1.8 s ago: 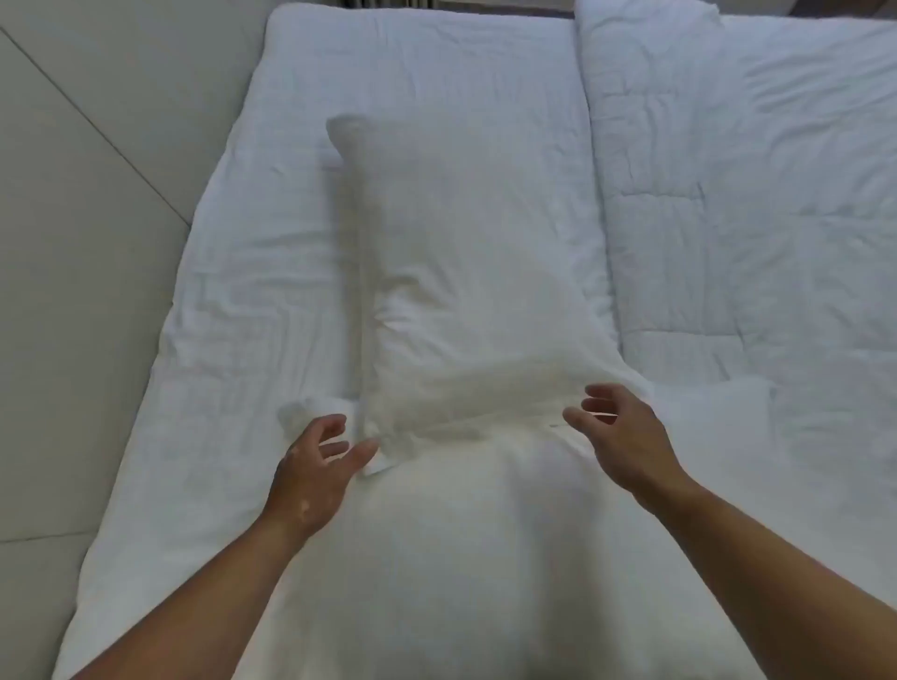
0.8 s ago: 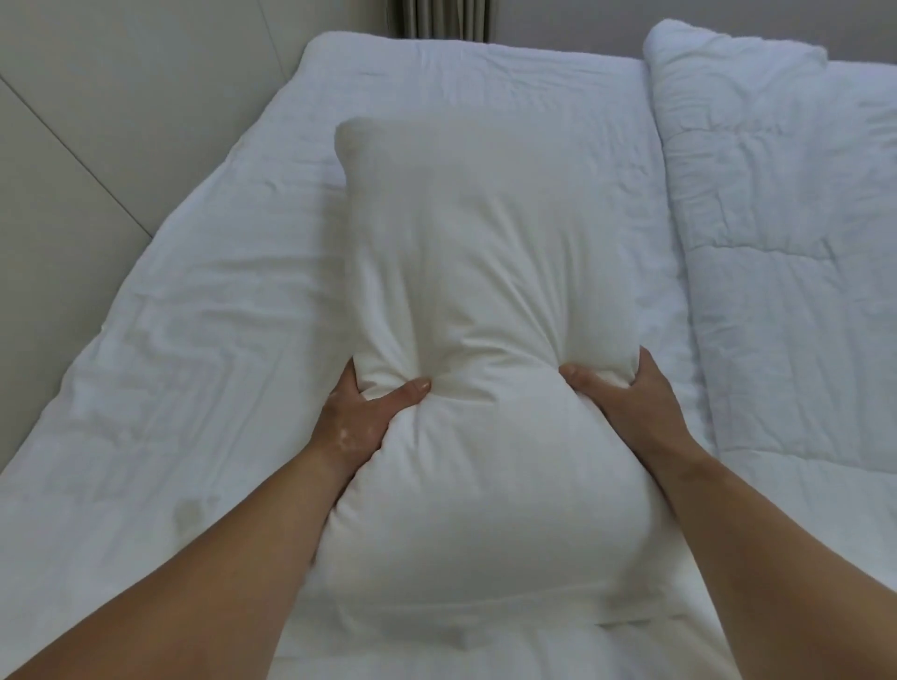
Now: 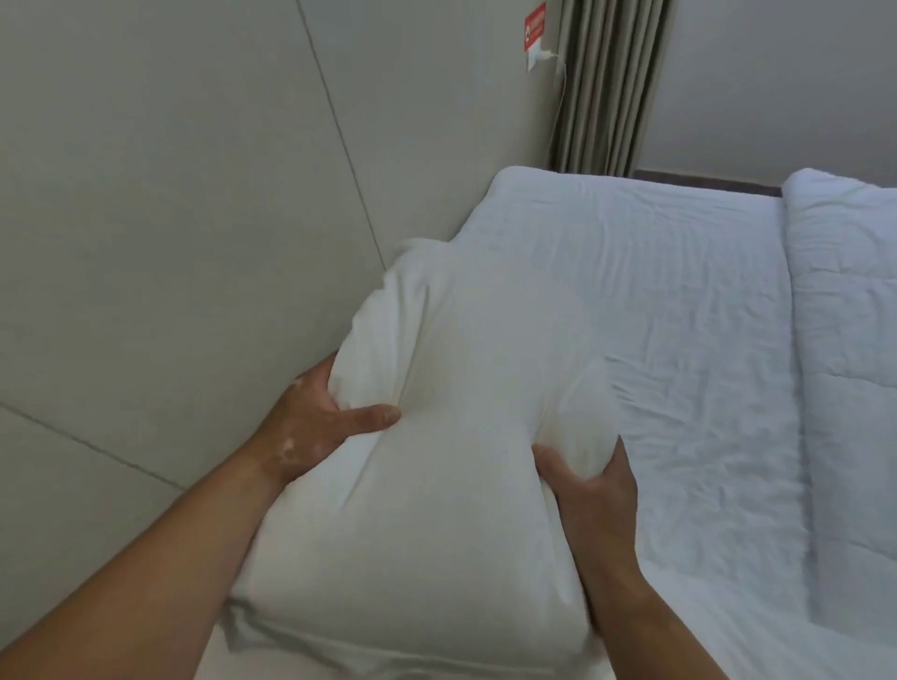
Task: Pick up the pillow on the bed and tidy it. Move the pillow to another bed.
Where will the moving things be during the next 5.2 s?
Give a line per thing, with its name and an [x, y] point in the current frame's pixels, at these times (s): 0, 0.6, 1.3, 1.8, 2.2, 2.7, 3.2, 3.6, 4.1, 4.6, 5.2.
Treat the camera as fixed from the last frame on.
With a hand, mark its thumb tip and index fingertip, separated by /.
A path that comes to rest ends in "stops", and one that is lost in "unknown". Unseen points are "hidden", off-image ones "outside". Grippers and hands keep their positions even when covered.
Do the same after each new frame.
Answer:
white pillow: [462, 449] [222, 526] [229, 549] [261, 539] [232, 522] [245, 526] [255, 489] stops
white pillow: [750, 645] [750, 645] [750, 645] [750, 645] [750, 645] [750, 645] [750, 645] [750, 645] outside outside outside
left hand: [409, 419]/[380, 348] [143, 498]/[163, 410] [117, 567]/[89, 498] [80, 638]/[49, 552] [27, 623]/outside [57, 617]/[26, 549] [194, 621]/[162, 543] outside/[421, 612] [497, 629]/[429, 560] [491, 657]/[443, 603] outside
right hand: [530, 453]/[567, 415] [260, 568]/[303, 527] [256, 480]/[266, 438] [294, 424]/[263, 371] [276, 387]/[282, 355] [280, 403]/[257, 359] [418, 494]/[417, 415] outside/[699, 624] [650, 662]/[675, 569] outside/[684, 625] outside

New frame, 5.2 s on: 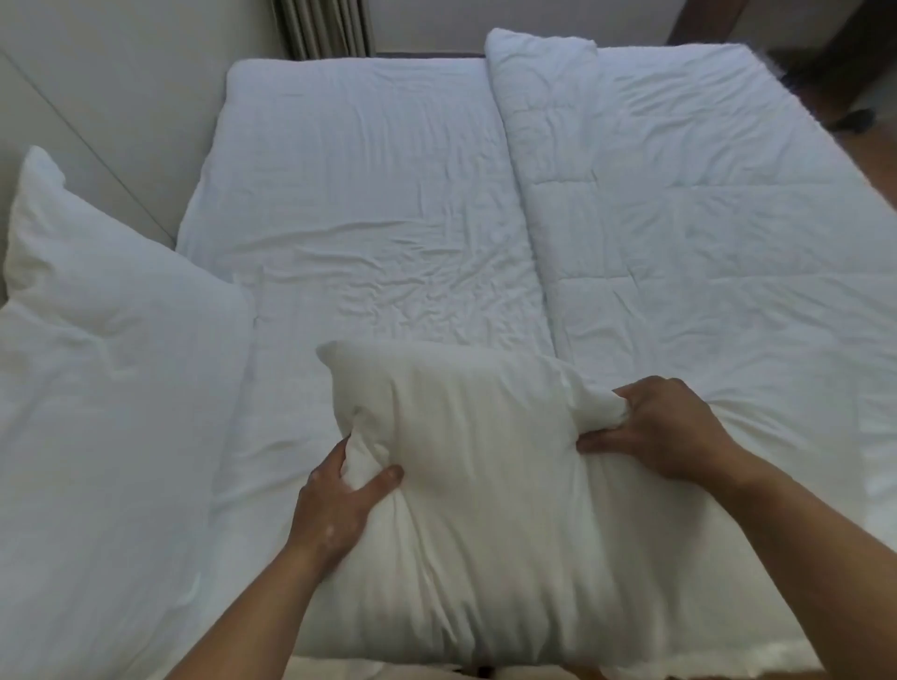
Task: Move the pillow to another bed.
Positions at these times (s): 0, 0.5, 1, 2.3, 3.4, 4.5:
white pillow: [575, 498] outside outside outside outside outside
left hand: [401, 466]/[371, 436] [605, 516]/[563, 444] outside outside outside outside
right hand: [577, 448]/[600, 437] [864, 665]/outside outside outside outside outside

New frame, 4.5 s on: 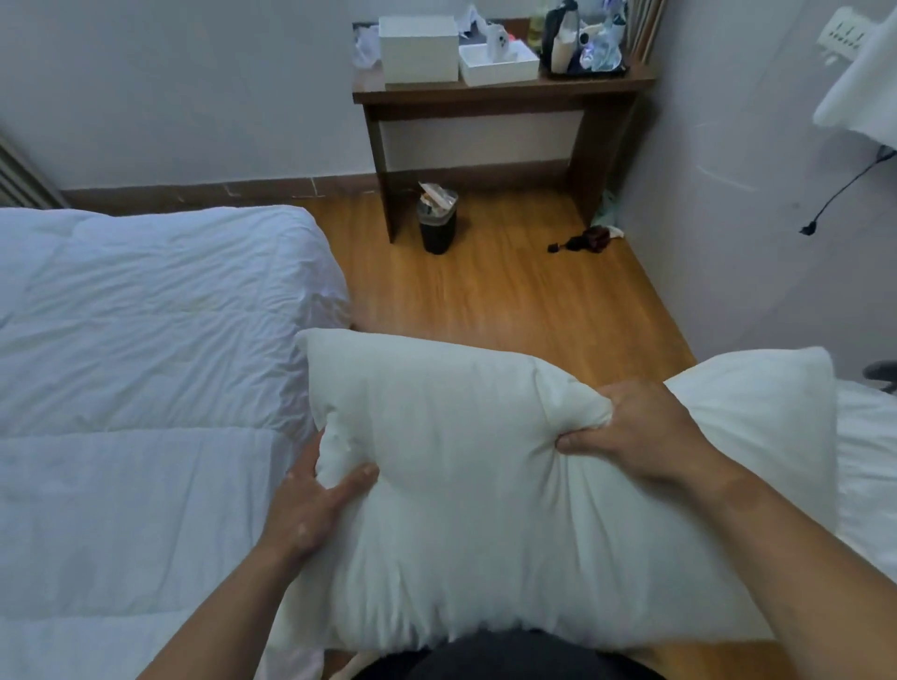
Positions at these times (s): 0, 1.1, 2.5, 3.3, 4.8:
white pillow: [561, 491] [401, 142] [224, 46] [83, 44] outside
left hand: [375, 468]/[342, 430] [308, 153]/[288, 156] [165, 77]/[147, 94] [32, 76]/[8, 86] outside
right hand: [558, 444]/[587, 436] [390, 123]/[399, 124] [202, 37]/[207, 36] [63, 36]/[69, 38] outside

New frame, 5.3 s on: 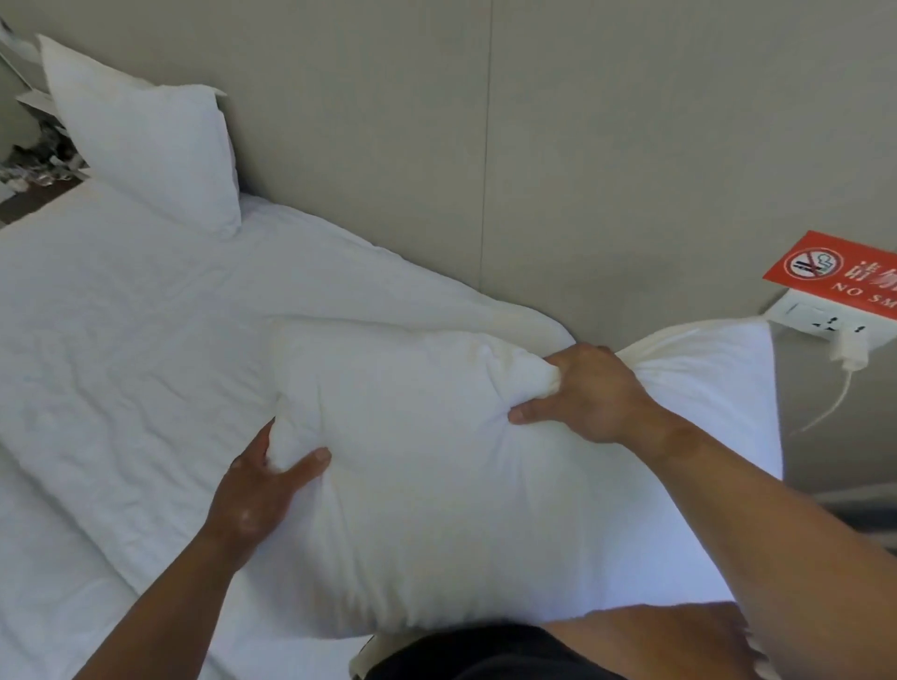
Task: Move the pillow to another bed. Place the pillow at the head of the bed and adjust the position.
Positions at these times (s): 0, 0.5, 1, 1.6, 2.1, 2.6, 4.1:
white pillow: [512, 470] [433, 357] [441, 362] [446, 352] [439, 322] [433, 244] [437, 231]
left hand: [329, 451]/[308, 422] [308, 324]/[291, 323] [335, 311]/[319, 309] [391, 295]/[389, 293] [369, 275]/[357, 266] [366, 187]/[360, 170] [347, 175]/[356, 145]
right hand: [503, 419]/[536, 409] [423, 314]/[454, 312] [432, 310]/[457, 301] [479, 318]/[504, 320] [476, 302]/[501, 306] [459, 222]/[489, 223] [472, 220]/[499, 209]

